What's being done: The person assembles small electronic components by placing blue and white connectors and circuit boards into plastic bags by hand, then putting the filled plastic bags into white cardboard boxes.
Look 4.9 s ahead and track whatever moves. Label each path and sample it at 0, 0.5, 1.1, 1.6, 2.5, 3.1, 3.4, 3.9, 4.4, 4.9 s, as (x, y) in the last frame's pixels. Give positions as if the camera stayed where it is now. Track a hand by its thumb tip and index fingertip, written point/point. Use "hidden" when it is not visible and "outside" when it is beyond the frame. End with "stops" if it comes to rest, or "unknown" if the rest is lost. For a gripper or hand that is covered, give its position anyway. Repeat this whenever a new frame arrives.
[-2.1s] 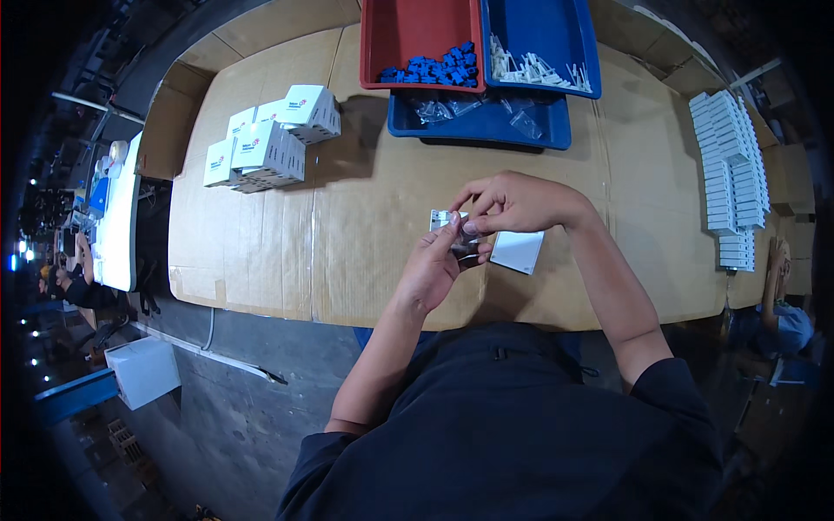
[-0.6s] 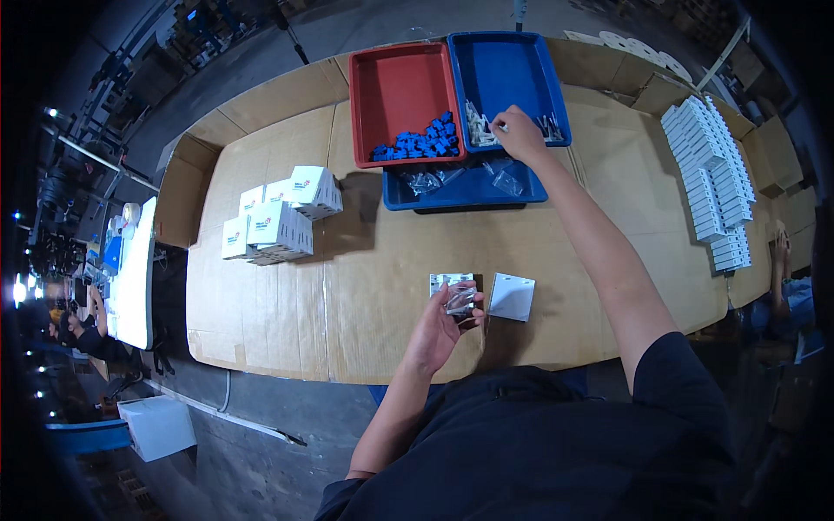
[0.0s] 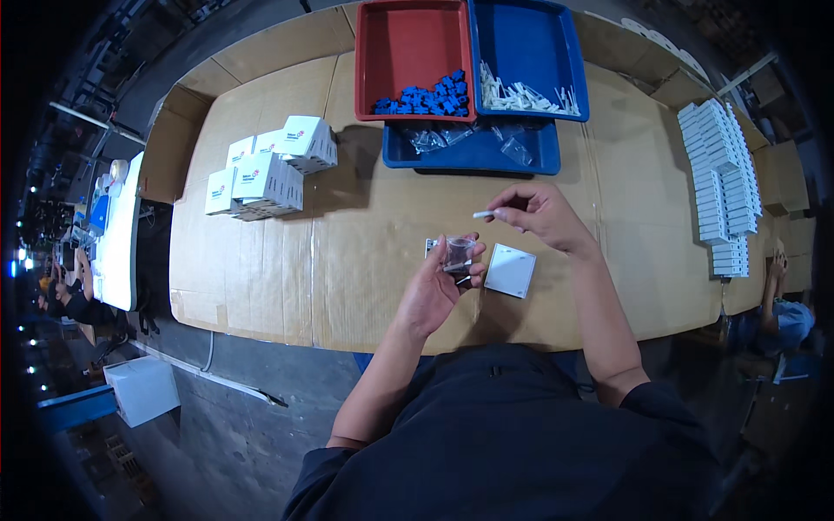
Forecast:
small clear plastic bag: (457, 255) (468, 269) (465, 269) (461, 272) (465, 257) (464, 264) (462, 259) (464, 242) (470, 246) (470, 250)
short white plastic plug: (483, 215) (467, 256) (461, 270) (456, 281) (460, 266) hidden hidden hidden hidden hidden
thin translucent white tube: hidden hidden hidden (558, 97) (498, 224) (469, 251) hidden hidden hidden hidden
left hand: (437, 238)/(471, 236) (452, 249)/(475, 250) (445, 255)/(469, 256) (441, 256)/(473, 254) (444, 238)/(476, 236) (444, 241)/(471, 243) (444, 245)/(476, 246) (445, 242)/(453, 237) (456, 248)/(455, 242) (454, 245)/(452, 242)
right hand: (499, 206)/(492, 206) (476, 257)/(469, 253) (463, 262)/(453, 263) (551, 93)/(548, 88) (520, 222)/(516, 214) (478, 253)/(474, 249) (478, 256)/(473, 248) (472, 239)/(473, 214) (478, 242)/(474, 225) (479, 240)/(474, 235)

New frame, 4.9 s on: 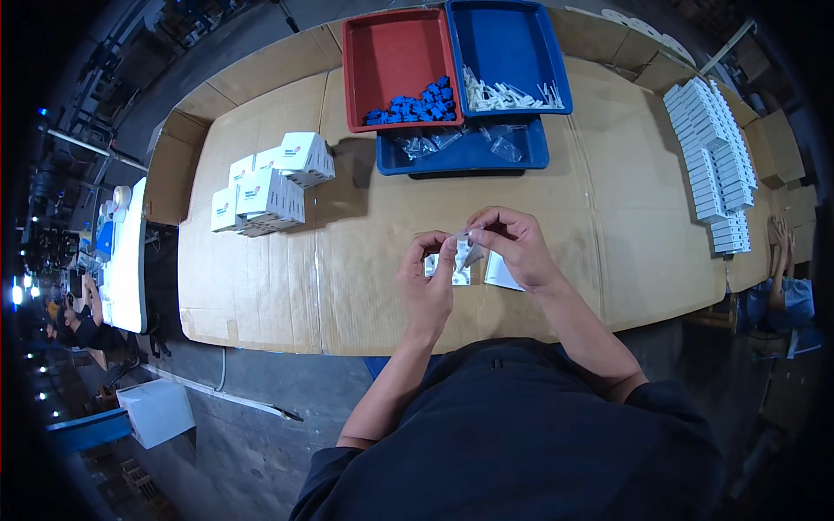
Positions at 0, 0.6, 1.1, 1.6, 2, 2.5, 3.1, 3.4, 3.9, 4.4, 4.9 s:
small clear plastic bag: (467, 247) (458, 246) (457, 245) (471, 250) (463, 247) (457, 248) (449, 265) stops
white square box base: (450, 267) (450, 267) (450, 267) (450, 267) (450, 267) (450, 267) (450, 267) (424, 262) (435, 256) (441, 273) (431, 284)
left hand: (451, 243)/(449, 241) (458, 243)/(456, 240) (430, 230)/(449, 232) (452, 248)/(459, 234) (449, 247)/(447, 242) (447, 257)/(450, 238) (436, 270)/(436, 258) (435, 280)/(436, 266) (437, 296)/(442, 275) (436, 298)/(445, 270) (453, 292)/(434, 249)
right hand: (474, 237)/(469, 233) (471, 238)/(465, 235) (475, 242)/(468, 236) (494, 249)/(483, 240) (477, 250)/(466, 228) (471, 252)/(461, 233) (464, 266)/(463, 259) (464, 273)/(465, 269) (466, 282)/(464, 274) (468, 277)/(471, 274) (475, 187)/(476, 186)

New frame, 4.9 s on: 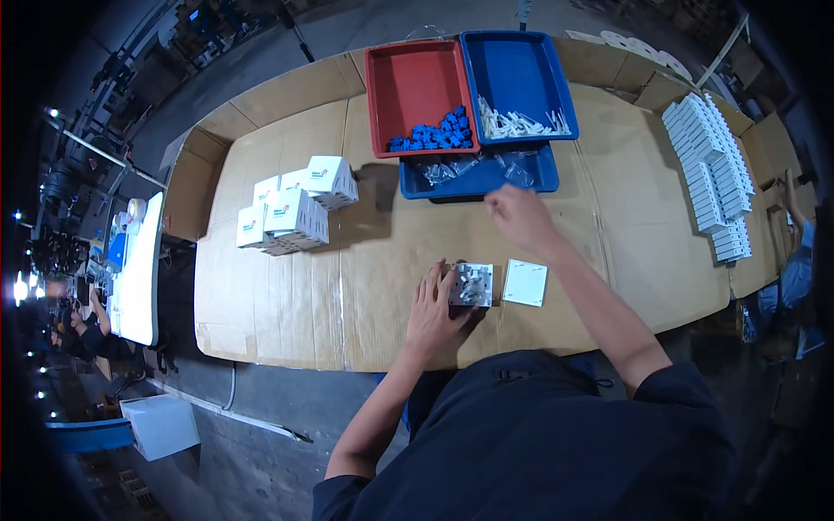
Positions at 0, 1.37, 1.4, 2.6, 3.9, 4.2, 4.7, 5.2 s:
small clear plastic bag: (472, 285) (472, 285) (472, 285) (472, 285) (472, 285) (467, 289) (466, 283) (443, 291)
white square box base: (470, 285) (467, 282) (468, 281) (449, 277) (448, 275) (453, 275) (461, 273) (444, 285)
white square box lid: (525, 283) (525, 283) (525, 283) (525, 283) (525, 283) (525, 283) (520, 278) (521, 251)
small blue connector: hidden (491, 132) (490, 140) (463, 271) (457, 264) (455, 267) (460, 258) (463, 289)
left hand: (471, 308)/(453, 268) (475, 310)/(448, 267) (475, 310)/(447, 266) (475, 309)/(443, 259) (473, 305)/(444, 259) (472, 309)/(446, 261) (472, 309)/(435, 269) (428, 290)/(417, 267)
right hand: (491, 209)/(492, 208) (499, 144)/(507, 138) (500, 153)/(508, 144) (463, 280)/(457, 263) (463, 280)/(461, 268) (476, 285)/(468, 268) (535, 307)/(531, 283) (536, 247)/(540, 231)

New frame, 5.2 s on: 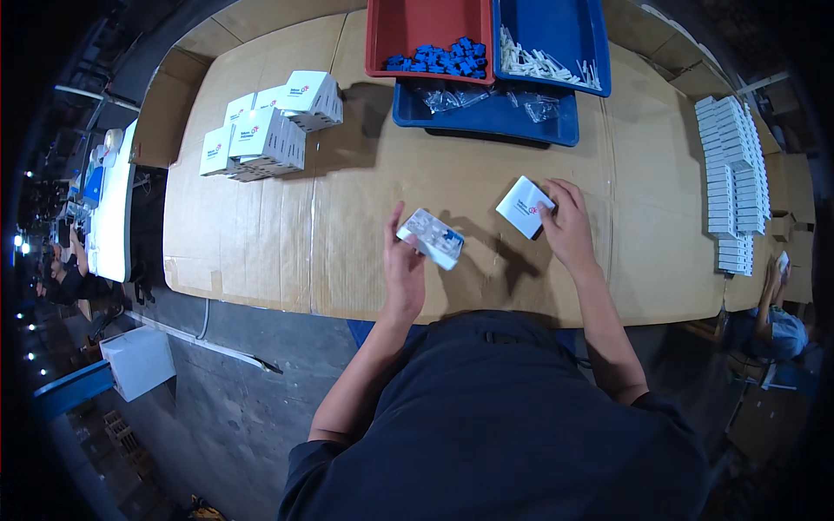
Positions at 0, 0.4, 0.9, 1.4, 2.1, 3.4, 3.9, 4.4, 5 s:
small clear plastic bag: (429, 236) (437, 242) (469, 236) (466, 238) (476, 250) hidden hidden hidden hidden
white square box base: (431, 238) (440, 241) (471, 234) (467, 238) (476, 254) (469, 260) (478, 239) (515, 224) (496, 240)
white square box lid: (525, 207) (514, 206) (492, 193) (463, 211) (471, 234) (476, 257) (485, 239) (514, 237) (502, 247)
small blue connector: (452, 238) (466, 252) (495, 246) (493, 249) (501, 265) hidden hidden hidden hidden
left hand: (411, 236)/(403, 205) (403, 220)/(451, 207) (429, 208)/(483, 209) (423, 213)/(474, 208) (447, 225)/(484, 222) (443, 233)/(480, 230) (492, 243)/(488, 203) (473, 243)/(446, 186) (492, 264)/(488, 227)
right hand: (541, 204)/(548, 187) (509, 226)/(518, 185) (506, 184)/(472, 164) (477, 218)/(454, 198) (477, 239)/(458, 222) (477, 277)/(461, 233) (493, 250)/(491, 221) (514, 242)/(517, 199) (514, 256)/(510, 219)

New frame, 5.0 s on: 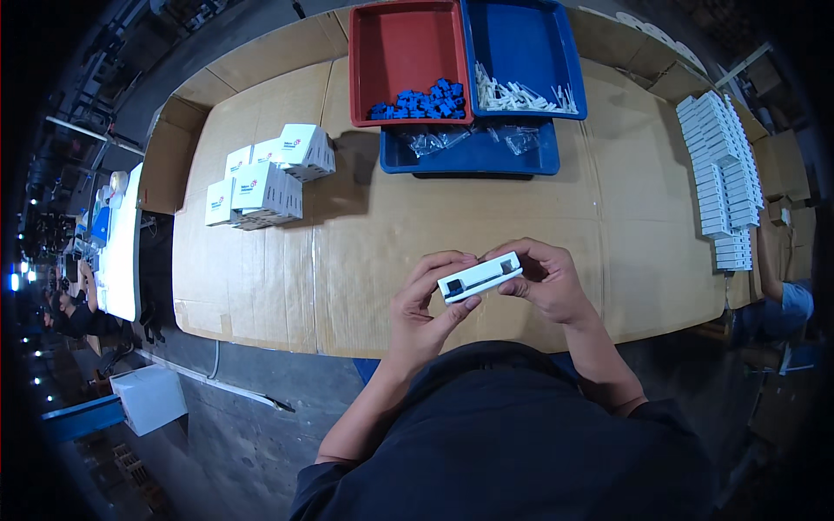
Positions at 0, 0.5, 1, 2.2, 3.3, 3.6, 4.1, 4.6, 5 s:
white square box base: (480, 276) (482, 278) (477, 283) (467, 278) (558, 214) (674, 242) (762, 251) (756, 231) (737, 211)
white square box lid: (482, 284) (484, 285) (480, 290) (470, 283) (557, 215) (674, 242) (762, 251) (754, 229) (735, 210)
left hand: (478, 299)/(471, 265) (479, 304)/(474, 270) (474, 308)/(472, 275) (465, 291)/(461, 264) (428, 274)/(426, 258) (428, 273)/(428, 260) (423, 273)/(426, 266) (428, 281)/(423, 278) (423, 283)/(417, 277)
right hand: (498, 290)/(491, 255) (500, 298)/(493, 260) (494, 299)/(488, 267) (484, 289)/(483, 262) (546, 233)/(559, 210) (684, 246)/(684, 243) (764, 254)/(763, 258) (757, 222)/(752, 231) (748, 202)/(740, 204)

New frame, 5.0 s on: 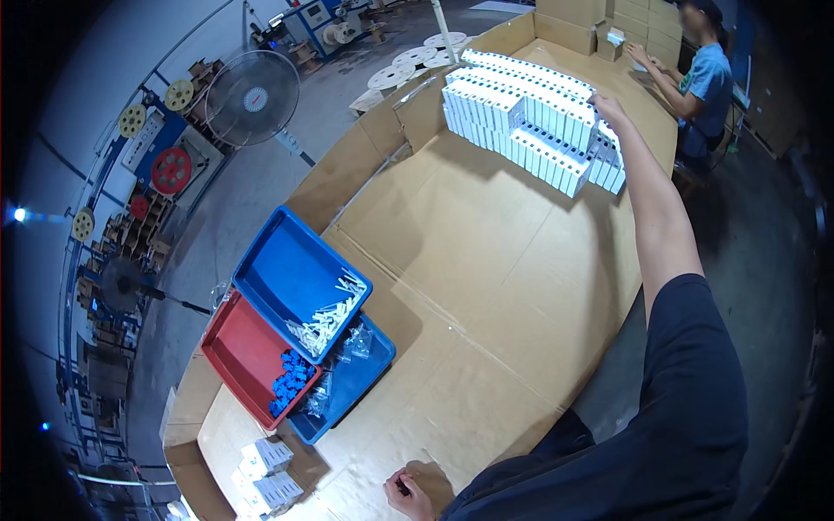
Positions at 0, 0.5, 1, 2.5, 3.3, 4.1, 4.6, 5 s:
closed white box with logo: (259, 455) (259, 455) (259, 455) (309, 465) (380, 476) (369, 484) (371, 489) (359, 489)
left hand: (407, 476)/(403, 472) (414, 464)/(412, 461) (411, 464)/(408, 458) (370, 471)/(379, 454) (381, 461)/(405, 441) (373, 468)/(393, 447) (380, 469)/(398, 446) (373, 474)/(360, 449)
right hand: (589, 94)/(588, 103) (604, 137)/(601, 133) (422, 404)/(418, 393) (354, 442)/(299, 430) (409, 484)/(372, 450) (397, 490)/(369, 459) stops

